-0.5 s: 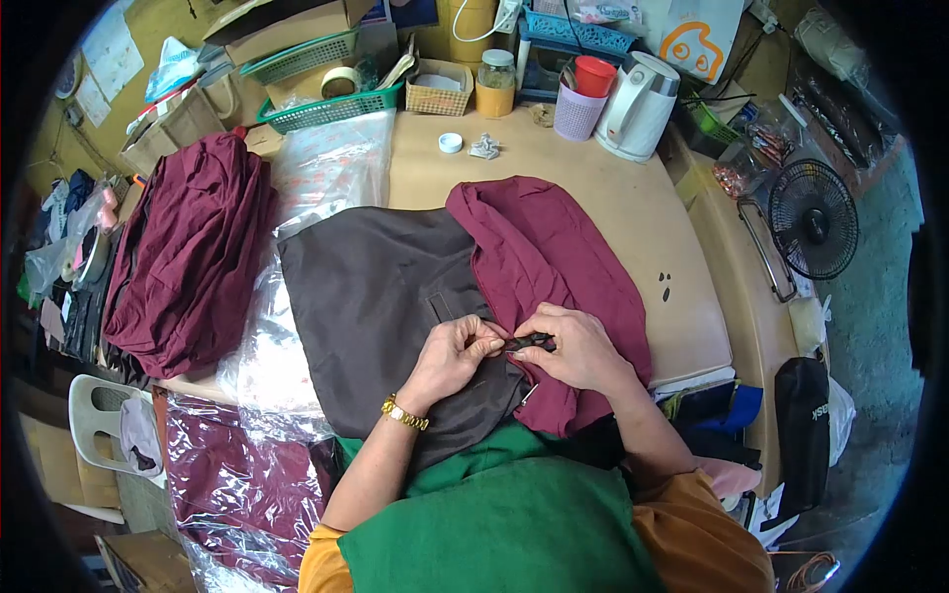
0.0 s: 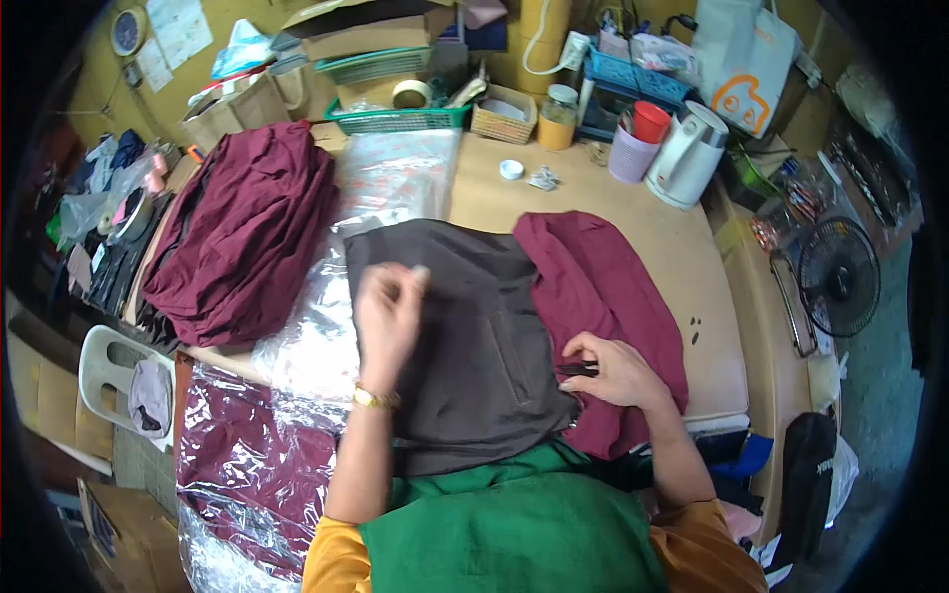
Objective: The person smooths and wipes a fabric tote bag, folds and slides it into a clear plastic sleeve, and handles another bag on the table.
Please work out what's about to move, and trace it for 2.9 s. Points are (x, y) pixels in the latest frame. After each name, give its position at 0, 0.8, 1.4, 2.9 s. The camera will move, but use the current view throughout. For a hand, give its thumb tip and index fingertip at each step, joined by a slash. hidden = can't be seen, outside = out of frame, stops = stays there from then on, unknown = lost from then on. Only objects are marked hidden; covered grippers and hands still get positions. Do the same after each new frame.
maroon jacket with dark gray lining: (526, 329) (506, 373) (523, 383) (543, 393)
small black thread snips: (578, 369) (428, 306) (457, 312) (431, 323)
left hand: (419, 273)/(412, 285) (388, 332)/(393, 317) (396, 318)/(395, 296) (388, 309)/(402, 319)
right hand: (567, 384)/(577, 359) (407, 328)/(413, 313) (433, 324)/(449, 314) (447, 340)/(444, 315)

